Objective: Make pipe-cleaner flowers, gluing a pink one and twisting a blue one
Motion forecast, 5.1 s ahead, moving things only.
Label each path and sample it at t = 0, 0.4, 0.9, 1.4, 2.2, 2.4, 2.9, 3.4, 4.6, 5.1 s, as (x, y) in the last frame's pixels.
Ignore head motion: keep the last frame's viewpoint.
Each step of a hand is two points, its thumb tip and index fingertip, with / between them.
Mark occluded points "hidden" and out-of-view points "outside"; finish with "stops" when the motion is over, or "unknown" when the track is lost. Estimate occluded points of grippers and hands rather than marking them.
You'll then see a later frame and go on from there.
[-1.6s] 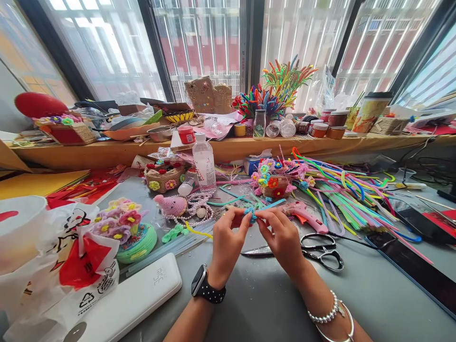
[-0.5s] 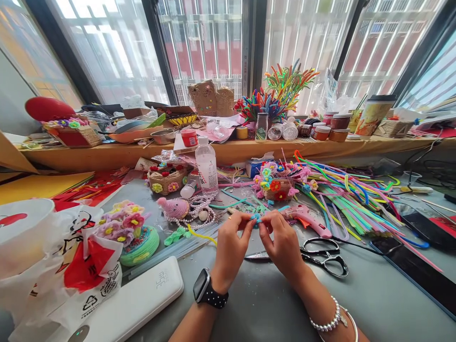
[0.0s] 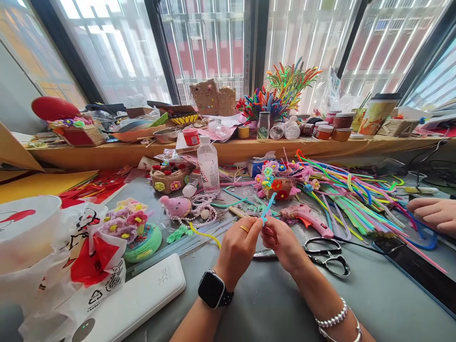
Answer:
blue pipe-cleaner flower: (264, 216) (258, 216) (258, 220) (258, 221) (238, 205) stops
small thin metal forceps: hidden hidden hidden hidden (261, 215) (261, 215) (259, 214) (256, 212) (248, 219) (248, 221)
left hand: (258, 229)/(264, 223) (257, 220)/(258, 213) (260, 222)/(258, 217) (260, 223)/(255, 219) (239, 211)/(236, 202) stops
right hand: (263, 222)/(270, 231) (262, 217)/(264, 224) (262, 218)/(262, 226) (267, 214)/(263, 226) (275, 208)/(273, 214) (267, 216)/(263, 218) (258, 224)/(260, 220) (251, 225)/(261, 230) (243, 234)/(257, 238) (243, 234)/(257, 239)

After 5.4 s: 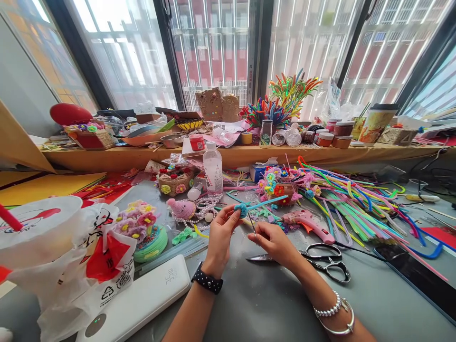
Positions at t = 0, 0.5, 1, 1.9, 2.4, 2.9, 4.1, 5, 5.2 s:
small thin metal forceps: (252, 222) (254, 224) (254, 223) (253, 224) (255, 225) (255, 225) (253, 234) (253, 229) (252, 228)
left hand: (241, 212)/(239, 206) (243, 212)/(234, 205) stops
right hand: (248, 234)/(261, 241) (247, 237)/(259, 241) (248, 235)/(261, 241) (246, 240)/(264, 243) (248, 241)/(264, 241) (248, 239)/(264, 241) (244, 241)/(255, 248) (243, 242)/(260, 246) (243, 242)/(261, 247)

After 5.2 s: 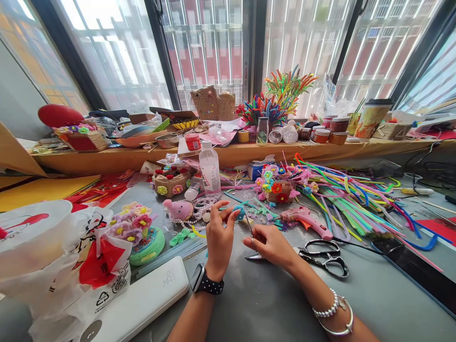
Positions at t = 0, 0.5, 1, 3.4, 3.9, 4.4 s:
blue pipe-cleaner flower: (239, 212) (246, 207) (244, 207) (259, 213) (259, 212) (265, 208)
small thin metal forceps: (250, 227) (254, 222) (254, 222) (277, 208) (276, 208) (283, 206)
left hand: (237, 212)/(229, 204) (234, 211)/(232, 208) (239, 209)/(250, 216) unknown
right hand: (242, 241)/(259, 245) (247, 229)/(261, 239) (248, 232)/(260, 244) (262, 218)/(266, 225) (262, 218)/(266, 226) (267, 213)/(271, 221)

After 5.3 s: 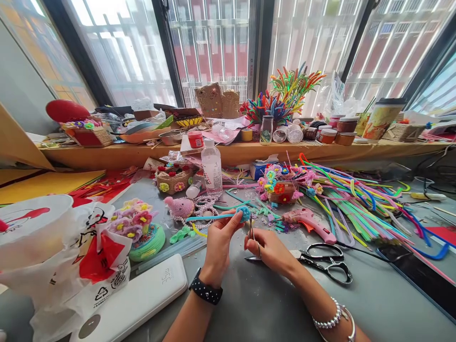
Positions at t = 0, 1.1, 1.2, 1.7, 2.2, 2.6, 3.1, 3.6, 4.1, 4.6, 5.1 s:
right hand: (246, 241)/(251, 252) (240, 245)/(260, 251) (240, 245)/(261, 251) (247, 241)/(255, 256) (241, 243)/(261, 249) (245, 243)/(259, 248) (242, 241)/(266, 245) (244, 245)/(260, 249) (245, 247)/(264, 248) (243, 243)/(266, 246) (243, 244)/(261, 247)

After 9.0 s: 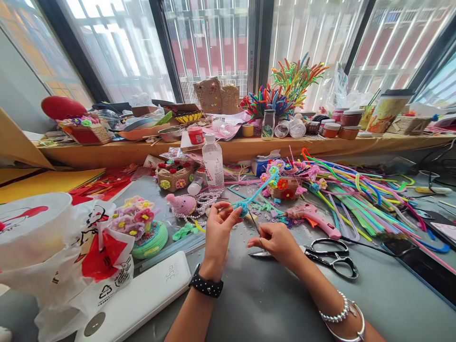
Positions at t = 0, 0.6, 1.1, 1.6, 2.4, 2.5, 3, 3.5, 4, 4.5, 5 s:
small thin metal forceps: (255, 225) (257, 225) (257, 225) (256, 227) (256, 225) (256, 225) (257, 227) (258, 227) (262, 217) (260, 221) (258, 226)
right hand: (245, 239)/(268, 243) (246, 240)/(265, 244) (245, 240)/(269, 243) (244, 243)/(267, 244) (245, 241)/(269, 243) (246, 239)/(268, 243) (246, 241)/(263, 245) (245, 242)/(265, 245) (249, 230)/(269, 240) (254, 232)/(267, 240) (257, 235)/(265, 241)

